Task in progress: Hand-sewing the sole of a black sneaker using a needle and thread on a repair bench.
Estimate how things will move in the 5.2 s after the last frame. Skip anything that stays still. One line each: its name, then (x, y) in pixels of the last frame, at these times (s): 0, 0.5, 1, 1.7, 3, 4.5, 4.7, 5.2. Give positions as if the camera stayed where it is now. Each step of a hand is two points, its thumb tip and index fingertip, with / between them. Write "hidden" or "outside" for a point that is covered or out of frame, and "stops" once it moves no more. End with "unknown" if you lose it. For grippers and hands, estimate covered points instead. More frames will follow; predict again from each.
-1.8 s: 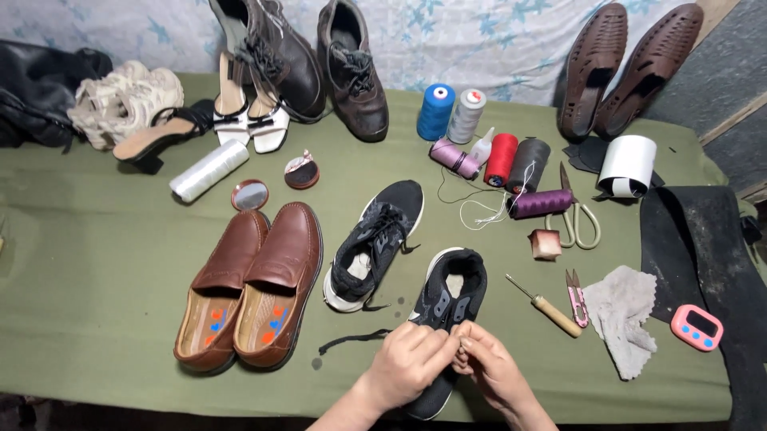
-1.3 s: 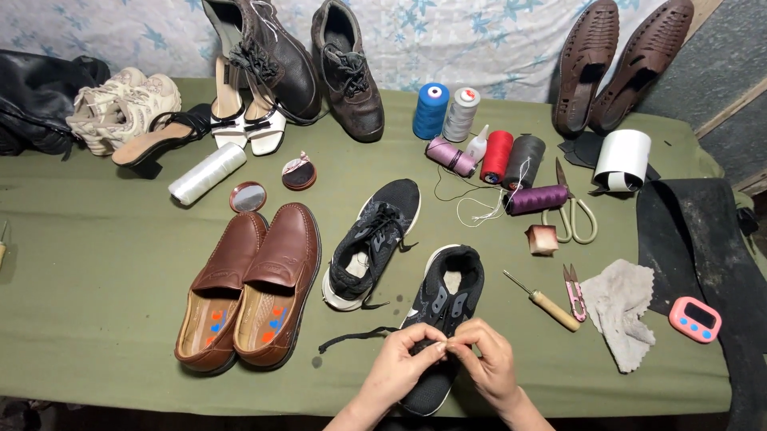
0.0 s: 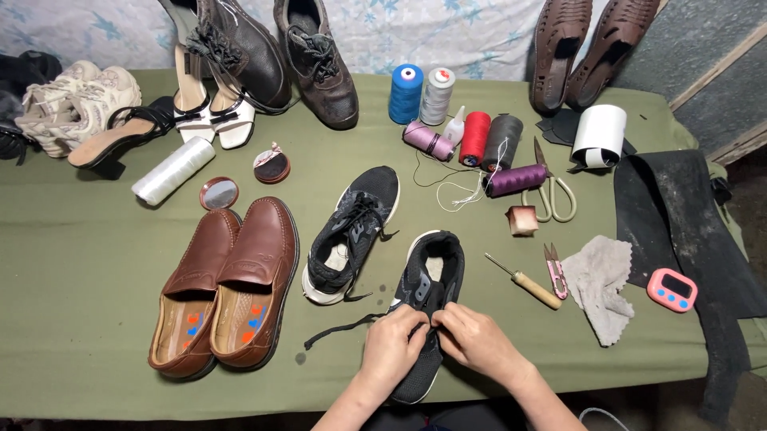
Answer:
right hand: (442, 329)/(437, 323) (441, 330)/(439, 326) (444, 343)/(452, 325) (446, 340)/(440, 335) (443, 343)/(441, 338) stops

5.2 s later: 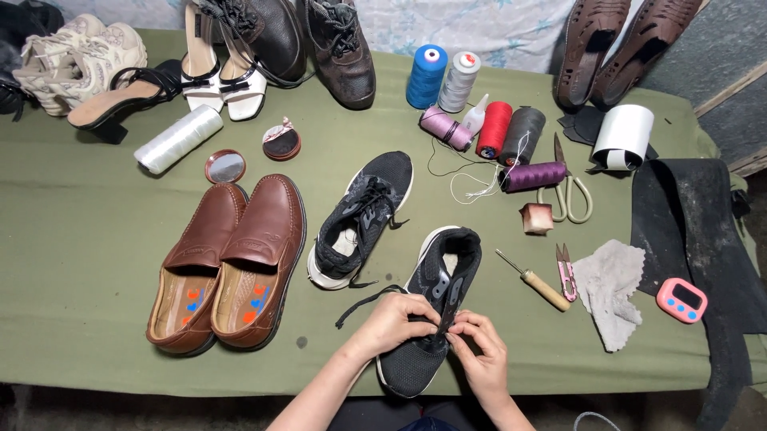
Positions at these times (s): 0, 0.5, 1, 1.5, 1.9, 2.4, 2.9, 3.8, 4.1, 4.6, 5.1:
black sneaker with white sole: (430, 309) (430, 309) (436, 285) stops
left hand: (436, 330)/(440, 326) (430, 335)/(435, 330) (449, 303)/(438, 284) (451, 306)/(449, 276) (453, 309)/(449, 287) (453, 305)/(458, 293) (456, 305)/(448, 287) stops
right hand: (450, 336)/(450, 332) (448, 334)/(449, 330) (460, 305)/(457, 301) (463, 308)/(460, 304) (459, 321)/(462, 308) (459, 319)/(461, 305) (463, 319)/(460, 306) (463, 310)/(460, 305) (463, 305)/(464, 307) stops

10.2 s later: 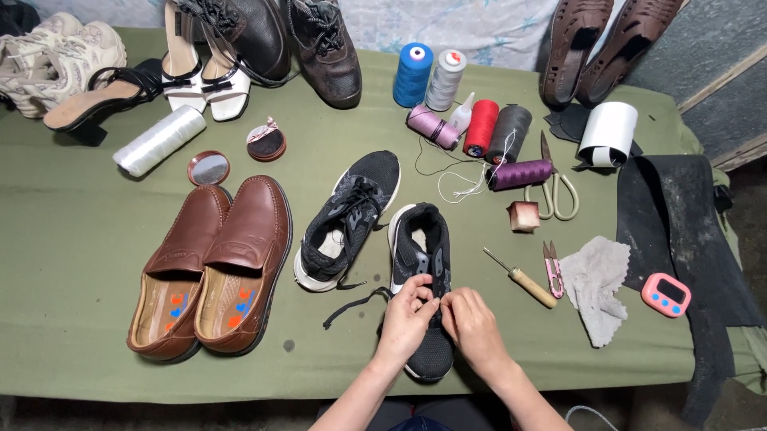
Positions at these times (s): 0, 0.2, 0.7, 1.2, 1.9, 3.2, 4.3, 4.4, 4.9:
black sneaker with white sole: (425, 286) (424, 288) (425, 287) (425, 286) (425, 288) (434, 291) (442, 307) stops
left hand: (436, 300)/(435, 281) (435, 301)/(434, 282) (439, 301)/(436, 280) (437, 298)/(433, 276) (436, 300)/(435, 282) (377, 298)/(378, 286) (353, 319)/(346, 290) (421, 357)/(425, 327) (470, 374)/(460, 362)
right hand: (444, 305)/(447, 306) (445, 307)/(448, 307) (452, 309)/(452, 310) (447, 306)/(448, 307) (445, 311)/(444, 301) (459, 313)/(468, 274) (441, 358)/(429, 363) (448, 361)/(437, 364) (473, 358)/(465, 358)

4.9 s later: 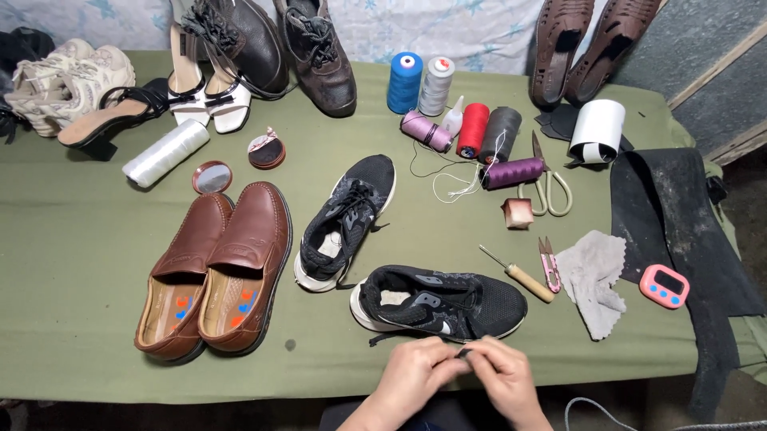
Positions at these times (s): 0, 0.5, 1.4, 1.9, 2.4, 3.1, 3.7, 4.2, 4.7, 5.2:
left hand: (468, 368)/(459, 358) (437, 351)/(434, 333) (450, 350)/(456, 349) (457, 355)/(452, 355) (459, 300)/(459, 290) (449, 282)/(454, 282) (452, 289)/(452, 287) (454, 287)/(446, 291) (452, 283)/(449, 286) (449, 280)/(448, 284)
right hand: (471, 353)/(463, 354) (504, 335)/(493, 335) (452, 350)/(443, 344) (458, 359)/(452, 363) (482, 314)/(479, 314) (464, 297)/(464, 295) (466, 296)/(467, 302) (464, 290)/(464, 284) (462, 287)/(463, 284) (460, 284)/(463, 283)

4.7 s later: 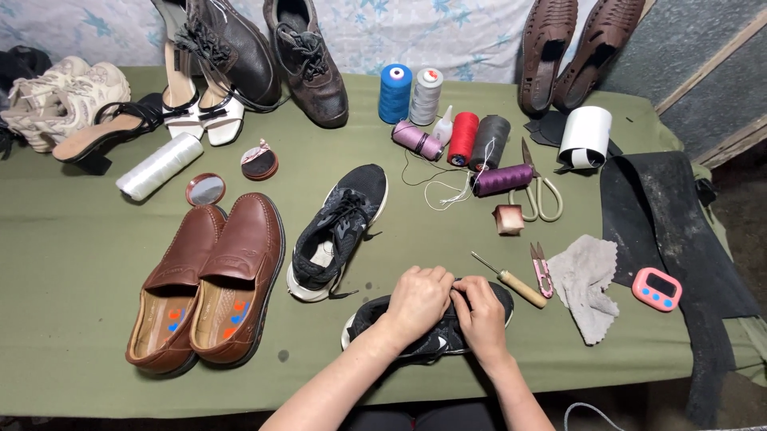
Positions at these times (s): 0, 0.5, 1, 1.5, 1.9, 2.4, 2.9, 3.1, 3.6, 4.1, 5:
wooden-handled awl: (512, 281) (512, 281) (519, 282) (478, 313) (477, 313) (476, 313) (491, 323) (526, 296) (513, 313) stops
pink thread snips: (542, 271) (542, 271) (542, 271) (542, 271) (542, 271) (542, 271) (542, 271) (542, 271) (537, 263) (473, 299) (456, 292)
left hand: (445, 288)/(441, 291) (441, 285)/(440, 289) (441, 279)/(440, 277) (442, 277)/(442, 276) (438, 280)/(439, 273) (440, 285)/(437, 278) (438, 281)/(438, 274) (435, 280)/(433, 287) (435, 282)/(434, 281) stops
right hand: (454, 292)/(455, 289) (452, 289)/(456, 287) (517, 290)/(518, 278) (482, 326)/(475, 305) (480, 328)/(476, 305) (475, 325)/(473, 304) (497, 331)/(491, 311) (523, 302)/(523, 285) (551, 266)/(551, 268) (462, 304)/(460, 293) (452, 301)/(447, 277)

